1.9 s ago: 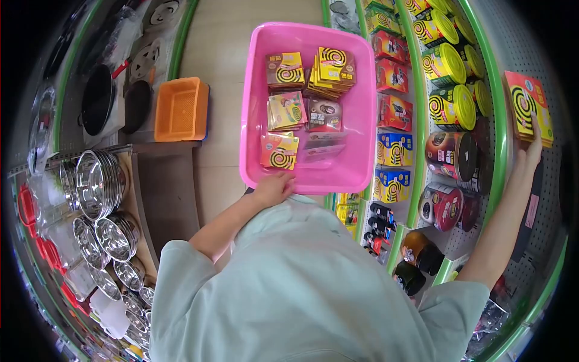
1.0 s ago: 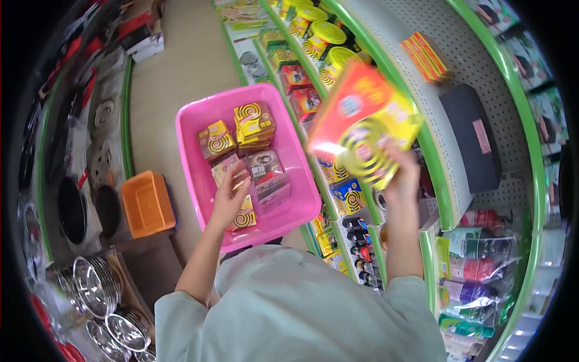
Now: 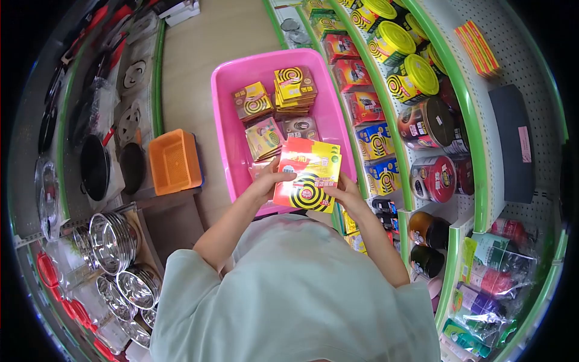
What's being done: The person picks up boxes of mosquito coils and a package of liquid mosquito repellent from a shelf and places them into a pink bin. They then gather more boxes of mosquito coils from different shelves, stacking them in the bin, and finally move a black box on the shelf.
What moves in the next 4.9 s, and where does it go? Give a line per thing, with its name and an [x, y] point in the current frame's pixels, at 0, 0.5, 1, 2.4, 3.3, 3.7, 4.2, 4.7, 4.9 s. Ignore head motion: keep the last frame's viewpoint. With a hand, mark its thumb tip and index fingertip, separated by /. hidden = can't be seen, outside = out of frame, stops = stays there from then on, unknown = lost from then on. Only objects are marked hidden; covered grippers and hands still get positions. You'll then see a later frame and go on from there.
stack of red and yellow mosquito coil boxes: [308, 175] [266, 169] [267, 174] stops
left hand: [295, 177]/[294, 159] [263, 168]/[249, 159] [267, 171]/[253, 160] [446, 88]/[456, 36] [477, 69]/[486, 40] [479, 75]/[487, 34] [469, 69]/[483, 34] [474, 65]/[485, 29] [483, 71]/[488, 31]
right hand: [324, 189]/[328, 169] [340, 196]/[342, 179] [356, 192]/[356, 179] [392, 221]/[391, 203] [393, 222]/[392, 210] [397, 220]/[397, 206] [392, 224]/[393, 211] [507, 191]/[501, 166] [526, 92]/[500, 93]

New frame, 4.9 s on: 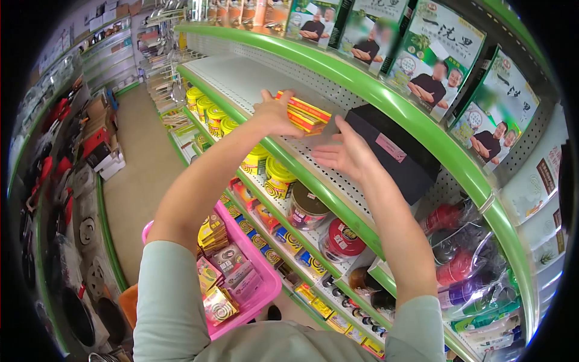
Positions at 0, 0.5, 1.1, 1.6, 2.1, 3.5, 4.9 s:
stack of red and yellow mosquito coil boxes: [305, 114] [294, 121] [220, 267] [228, 288] [244, 292] [216, 304] [221, 313]
left hand: [299, 137]/[292, 93] [293, 160]/[277, 109] [218, 284]/[182, 267] [225, 305]/[193, 283] [237, 305]/[209, 286] [214, 311]/[194, 302] [227, 297]/[216, 276]
right hand: [336, 117]/[328, 137] [318, 119]/[305, 121] [249, 275]/[252, 230] [252, 287]/[245, 265] [260, 293]/[253, 281] [220, 308]/[227, 294] [426, 172]/[431, 186]

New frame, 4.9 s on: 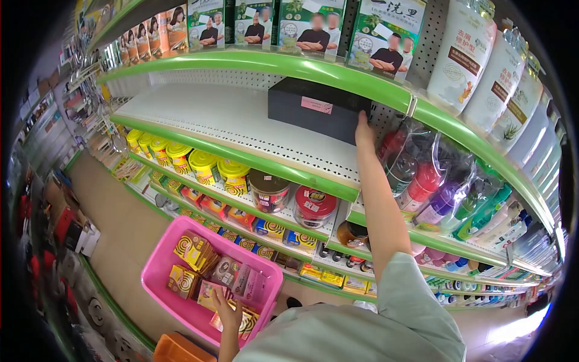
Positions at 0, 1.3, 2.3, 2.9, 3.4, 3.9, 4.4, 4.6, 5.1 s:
black box with pink label: [318, 109] [299, 106] [279, 101] [239, 102] [218, 103] [211, 101] [197, 87] [190, 88] [189, 89]
left hand: [237, 302]/[219, 287] [236, 276]/[218, 258] [224, 294]/[207, 280] [227, 299]/[210, 286] [235, 306]/[217, 295] [234, 314]/[214, 303] [239, 321]/[219, 317] [239, 327]/[219, 325] [241, 339]/[222, 337]
right hand: [358, 112]/[370, 123] [313, 136]/[325, 128] [285, 133]/[297, 125] [269, 138]/[278, 127] [240, 135]/[250, 123] [226, 126]/[234, 115] [204, 102]/[211, 92] [195, 100]/[203, 91] [186, 103]/[196, 101]

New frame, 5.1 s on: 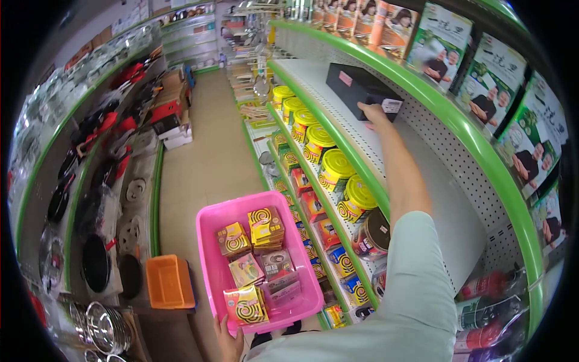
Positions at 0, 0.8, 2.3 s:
black box with pink label: [363, 91] [352, 85] hidden
left hand: [240, 331]/[227, 317] [244, 323]/[232, 309] [202, 310]/[207, 299]
right hand: [358, 104]/[366, 108] [364, 105]/[363, 102] [249, 337]/[260, 329]

